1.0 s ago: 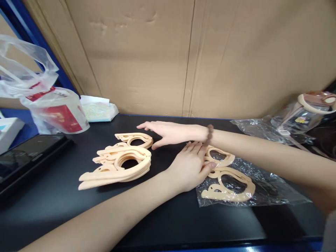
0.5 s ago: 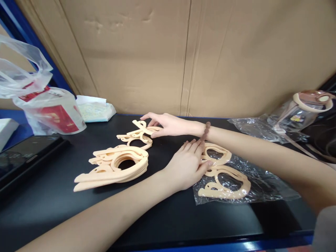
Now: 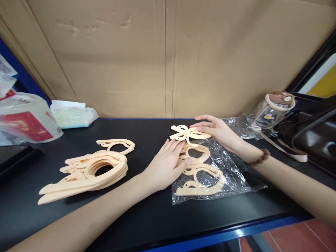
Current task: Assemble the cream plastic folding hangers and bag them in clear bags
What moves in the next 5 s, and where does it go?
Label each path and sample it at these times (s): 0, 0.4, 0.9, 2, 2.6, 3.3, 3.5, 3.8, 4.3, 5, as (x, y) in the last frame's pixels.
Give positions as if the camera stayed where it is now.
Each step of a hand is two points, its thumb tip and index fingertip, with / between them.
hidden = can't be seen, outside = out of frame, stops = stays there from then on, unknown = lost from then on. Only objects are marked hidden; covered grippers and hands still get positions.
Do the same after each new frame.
cream folding hanger: (189, 134) (193, 148) (191, 142) (189, 143) (186, 146) (190, 143) (214, 117) (254, 142) (254, 170) (249, 167)
left hand: (192, 157)/(188, 142) (196, 146)/(193, 138) (186, 139)/(184, 138) (188, 140)/(183, 140) (191, 143)/(188, 144) (189, 137)/(188, 139) (182, 134)/(188, 137) (193, 154)/(198, 148) (193, 160)/(195, 150) (194, 160)/(196, 150)
right hand: (197, 129)/(195, 119) (193, 154)/(191, 131) (199, 142)/(196, 134) (187, 162)/(191, 127) (188, 164)/(187, 132) (194, 155)/(191, 129) (213, 137)/(219, 104) (252, 152)/(250, 127) (265, 186)/(241, 148) (262, 179)/(236, 148)

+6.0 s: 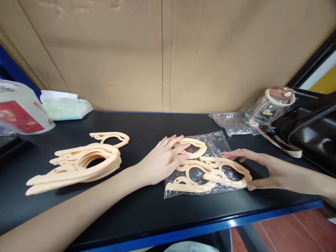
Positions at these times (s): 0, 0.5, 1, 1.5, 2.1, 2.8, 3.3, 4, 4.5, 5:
cream folding hanger: (225, 173) (224, 174) (219, 171) (215, 169) (213, 170) (212, 175) (211, 177) (198, 178) (194, 178) (189, 178)
right hand: (245, 186)/(223, 156) (240, 171)/(223, 154) (222, 170)/(208, 149) (215, 176)/(206, 145) (211, 174)/(200, 144) (220, 165)/(209, 139) (237, 178)/(220, 151) (222, 183)/(211, 151) (220, 179)/(208, 154) (219, 164)/(205, 143)

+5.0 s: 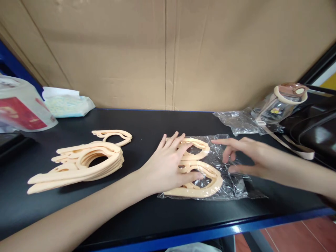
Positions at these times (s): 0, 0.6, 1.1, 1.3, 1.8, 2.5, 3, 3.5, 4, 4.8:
cream folding hanger: (113, 137) (113, 137) (112, 134) (110, 134) (163, 114) (261, 158) (239, 160) (204, 162) (198, 161) hidden
clear plastic bag of hangers: (205, 167) (205, 167) (205, 167) (205, 167) (205, 167) (205, 167) (205, 167) (202, 167) (204, 167) (200, 183)
left hand: (204, 179)/(193, 145) (208, 180)/(198, 145) (188, 141)/(198, 139) (181, 134)/(197, 136) (178, 141)/(190, 138) (175, 138)/(185, 137) (176, 137)/(185, 138) (189, 146)/(187, 136) (205, 183)/(199, 145) (176, 138)/(168, 138)
right hand: (225, 165)/(210, 143) (128, 141)/(114, 123) (128, 134)/(114, 121) (118, 144)/(106, 125) (168, 124)/(162, 101) (268, 168)/(263, 139) (250, 171)/(241, 144) (221, 171)/(221, 128) (233, 162)/(227, 131) (213, 142)/(211, 126)

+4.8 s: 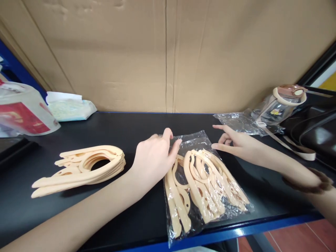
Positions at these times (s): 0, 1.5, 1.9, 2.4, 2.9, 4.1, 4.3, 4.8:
clear plastic bag of hangers: (202, 185) (207, 171) (207, 169) (207, 168) (191, 157) (175, 120) stops
clear plastic bag: (242, 123) (242, 123) (242, 123) (242, 123) (242, 123) (235, 123) (236, 156) (224, 177)
left hand: (177, 141)/(169, 141) (185, 166)/(194, 156) (183, 175)/(192, 153) (187, 173)/(192, 153) (180, 154)/(182, 139) (180, 153)/(177, 140) (197, 164)/(198, 146) (204, 170)/(197, 159)
right hand: (214, 144)/(212, 128) (213, 152)/(217, 148) (218, 154)/(216, 148) (222, 154)/(216, 147) (223, 158)/(214, 150) (230, 127)/(231, 132) (233, 118)/(228, 129) (224, 142)/(225, 144)

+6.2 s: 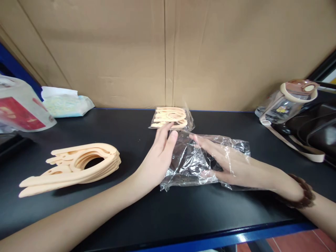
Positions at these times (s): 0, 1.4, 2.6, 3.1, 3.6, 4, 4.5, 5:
cream folding hanger: (76, 165) (76, 165) (63, 170) (179, 120) (259, 146) (240, 154) (221, 147) (210, 145)
left hand: (174, 132)/(173, 123) (182, 143)/(181, 135) unknown
right hand: (205, 175)/(192, 138) (216, 149)/(225, 156) (70, 181)/(67, 147) (184, 140)/(181, 100) (258, 156)/(253, 131) (245, 166)/(233, 138) (226, 157)/(219, 127) (224, 154)/(219, 132)

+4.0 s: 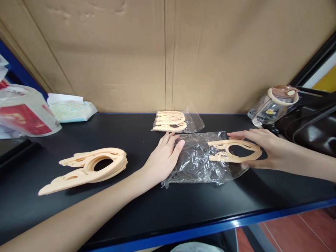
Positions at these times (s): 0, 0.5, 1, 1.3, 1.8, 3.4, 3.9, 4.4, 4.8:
clear plastic bag: (202, 159) (202, 159) (202, 159) (202, 159) (201, 162) (205, 172) stops
cream folding hanger: (235, 150) (218, 145) (208, 144) (200, 143) (192, 143) hidden hidden (184, 153) (184, 153)
cream folding hanger: (88, 167) (88, 167) (88, 167) (88, 167) (88, 167) (88, 167) (78, 171) (81, 151) (214, 143)
left hand: (183, 141)/(181, 137) (184, 143)/(181, 139) (182, 143)/(179, 137) (183, 151)/(179, 136) (186, 158)/(182, 135) unknown
right hand: (240, 161)/(228, 137) (223, 154)/(216, 128) (221, 152)/(216, 132) (214, 149)/(209, 130) (204, 148)/(204, 128) (131, 155)/(127, 142) (85, 186)/(83, 161) (92, 166)/(79, 130) (216, 158)/(207, 129)

